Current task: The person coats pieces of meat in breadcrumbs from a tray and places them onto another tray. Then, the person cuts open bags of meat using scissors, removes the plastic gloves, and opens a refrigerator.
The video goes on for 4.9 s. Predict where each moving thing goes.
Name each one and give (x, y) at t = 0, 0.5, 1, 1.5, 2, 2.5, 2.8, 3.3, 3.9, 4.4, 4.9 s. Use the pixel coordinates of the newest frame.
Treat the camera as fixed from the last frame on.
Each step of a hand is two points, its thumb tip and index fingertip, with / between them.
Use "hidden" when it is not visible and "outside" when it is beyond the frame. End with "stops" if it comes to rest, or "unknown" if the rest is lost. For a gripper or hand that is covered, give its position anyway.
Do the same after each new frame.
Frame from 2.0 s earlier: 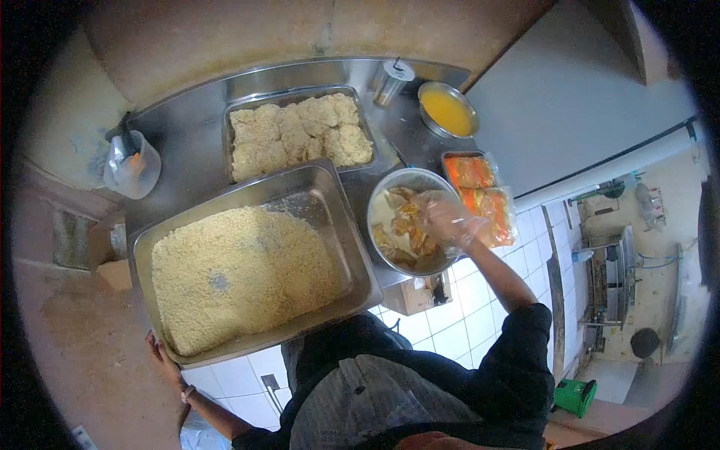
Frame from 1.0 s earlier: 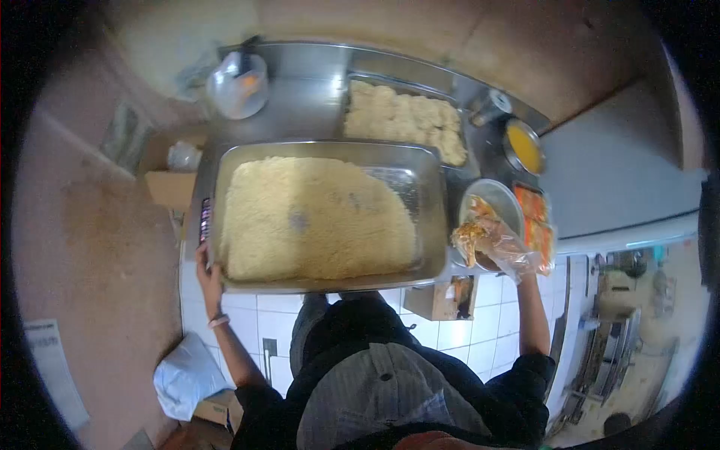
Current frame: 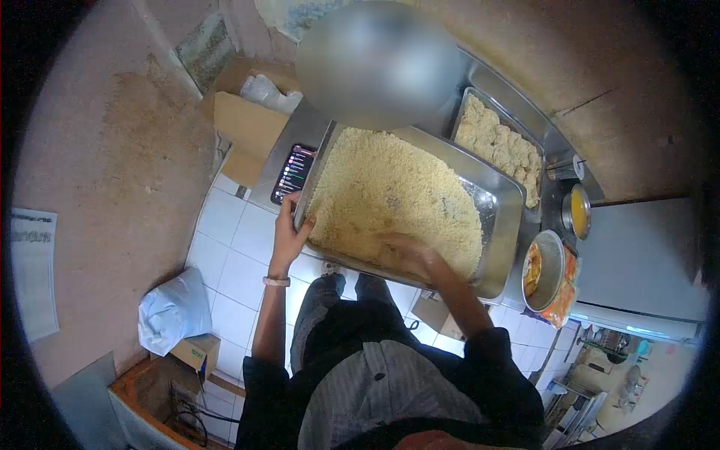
meat cutlet (first): (366, 211) (366, 211) (374, 176) (364, 200) (384, 198) (381, 173) (399, 204) (423, 199) (480, 114) stops
left hand: (312, 218)/(303, 197) (313, 219)/(303, 196) (312, 220)/(302, 196) (312, 222)/(305, 195) (311, 225)/(302, 198) (316, 221)/(303, 196) (317, 222)/(306, 197) (304, 218)/(292, 196) (267, 310)/(255, 311) (302, 291)/(290, 287) (326, 282)/(319, 277)
right hand: (389, 248)/(379, 240) (344, 233)/(343, 218) (367, 182)/(380, 167) (376, 204)/(372, 200) (339, 236)/(342, 212) (366, 171)/(380, 153) (396, 194)/(397, 186) (430, 202)/(439, 180) (480, 108)/(482, 96) (498, 140)/(498, 133) (534, 261)/(536, 250)

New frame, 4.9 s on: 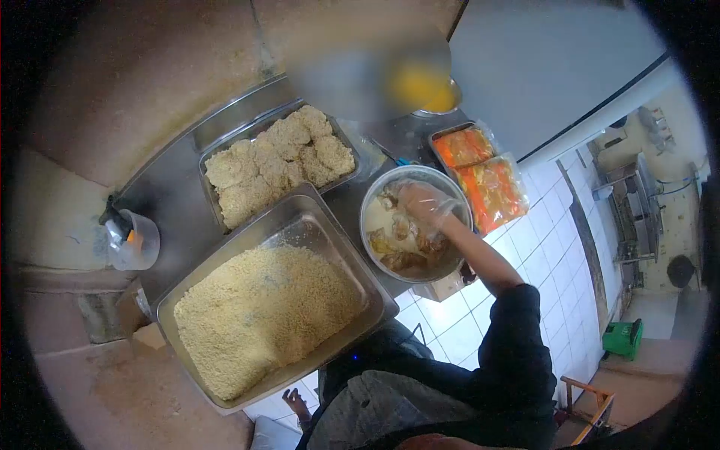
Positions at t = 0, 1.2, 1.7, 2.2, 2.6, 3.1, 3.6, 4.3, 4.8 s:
meat cutlet (second): hidden (396, 218) (422, 229) (406, 268) (462, 233) (294, 327) (212, 353) stops
left hand: (289, 387)/(285, 386) (307, 385)/(303, 383) (310, 374)/(307, 372) (308, 367)/(307, 367) (285, 383)/(284, 380) (217, 419)/(210, 421) (205, 393)/(186, 387) (210, 392)/(188, 385) (213, 393)/(190, 383)
right hand: (409, 211)/(400, 198) (394, 207)/(396, 195) (411, 212)/(415, 203) (427, 285)/(415, 273) (488, 228)/(488, 221) (308, 339)/(307, 317) (212, 355)/(201, 346) (226, 369)/(224, 357) (222, 363)/(217, 345)

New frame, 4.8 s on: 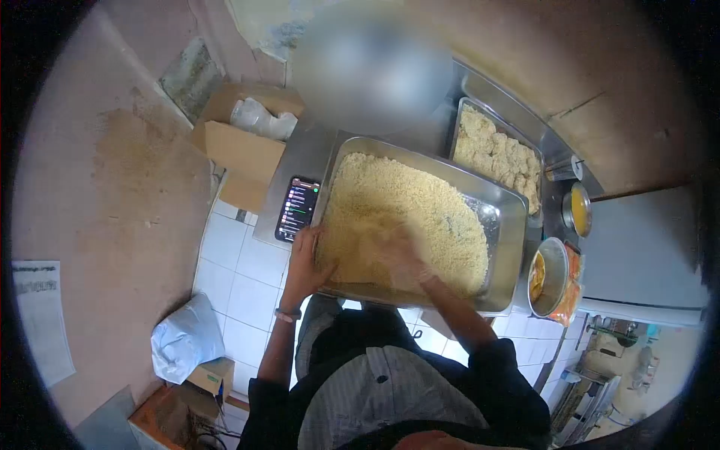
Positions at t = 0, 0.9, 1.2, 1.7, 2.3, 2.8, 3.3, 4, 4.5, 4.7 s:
meat cutlet (second): (377, 231) (396, 217) (392, 221) (389, 199) (393, 212) (431, 225) (514, 194) (498, 146) stops
meat cutlet (third): hidden hidden hidden hidden hidden hidden hidden hidden (556, 275) (535, 284)
left hand: (334, 260)/(324, 229) (335, 261)/(326, 229) (338, 262)/(329, 231) (338, 260)/(326, 228) (338, 262)/(327, 230) (336, 260)/(331, 232) (334, 262)/(332, 231) (313, 299)/(283, 292) (336, 360)/(327, 347) (347, 364)/(338, 350)
right hand: (375, 243)/(374, 224) (396, 234)/(399, 216) (366, 268)/(372, 244) (388, 192)/(395, 179) (405, 204)/(418, 188) (424, 229)/(433, 217) (530, 190)/(530, 169) (492, 145)/(495, 134) (557, 240)/(556, 228) (533, 268)/(534, 263)

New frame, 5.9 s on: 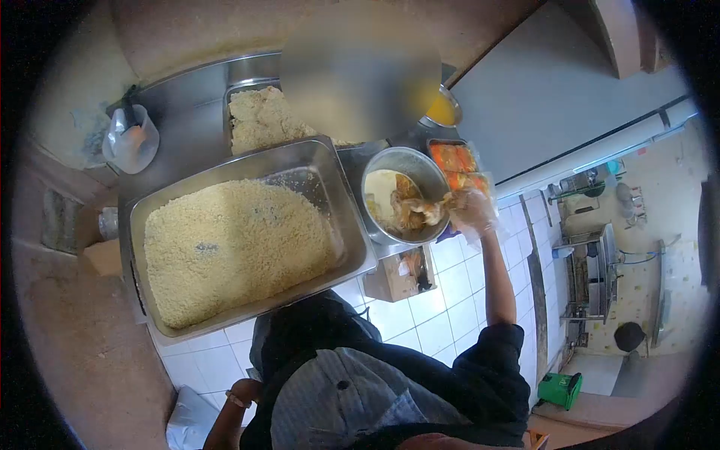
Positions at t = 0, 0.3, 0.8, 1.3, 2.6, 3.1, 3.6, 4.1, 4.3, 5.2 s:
meat cutlet (third): (428, 210) (436, 205) (352, 208) (191, 243) (201, 236) (194, 227) (181, 278) (203, 238) (198, 234) (207, 220)
left hand: (259, 391)/(253, 380) (244, 396)/(239, 386) (231, 408)/(229, 398) (236, 420)/(235, 413) (243, 417)/(243, 412) (244, 418)/(245, 415) (241, 415)/(242, 412) stops
right hand: (451, 204)/(454, 199) (450, 201)/(460, 196) (355, 222)/(359, 206) (213, 252)/(205, 237) (239, 278)/(238, 258) (187, 227)/(193, 208) (186, 279)/(179, 269) (202, 250)/(204, 231) (210, 251)/(209, 227) (213, 211)/(203, 203)

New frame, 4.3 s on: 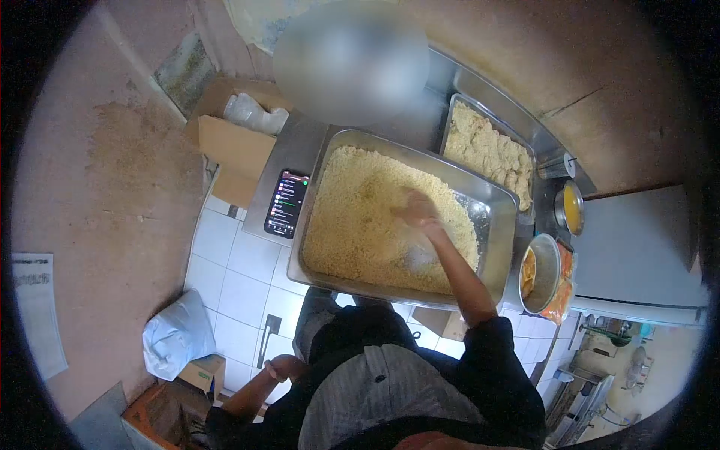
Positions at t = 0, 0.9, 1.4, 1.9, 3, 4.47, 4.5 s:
meat cutlet (third): (384, 199) (395, 193) (393, 210) (415, 221) (515, 147) hidden hidden
right hand: (387, 221)/(393, 199) (404, 189)/(399, 175) (408, 197)/(415, 183) (414, 226)/(425, 222) (506, 134)/(511, 130) (525, 274)/(524, 272) (525, 276)/(525, 274)

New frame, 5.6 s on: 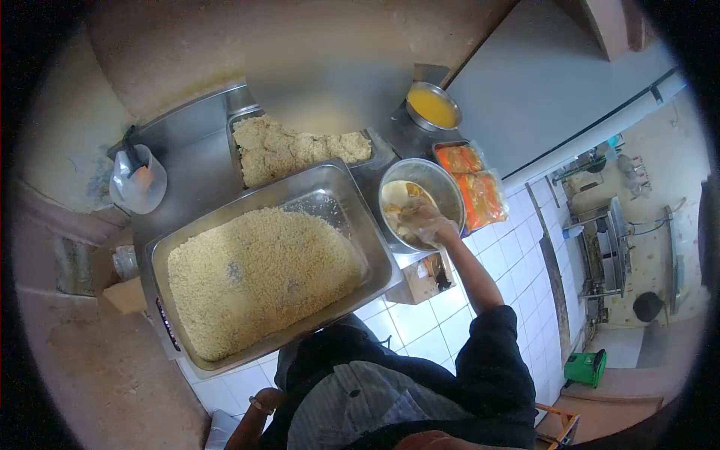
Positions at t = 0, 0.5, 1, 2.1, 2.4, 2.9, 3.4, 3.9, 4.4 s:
meat cutlet (fourth): (405, 215) (430, 229) (459, 218) (409, 221) (409, 222) (416, 220) (447, 224) (411, 228) (236, 321)
right hand: (407, 221)/(404, 215) (443, 229)/(441, 218) (478, 209)/(479, 212) (406, 224)/(400, 216) (410, 228)/(403, 221) (422, 223)/(414, 216) (476, 219)/(474, 209) (415, 228)/(411, 207) (232, 288)/(220, 282)

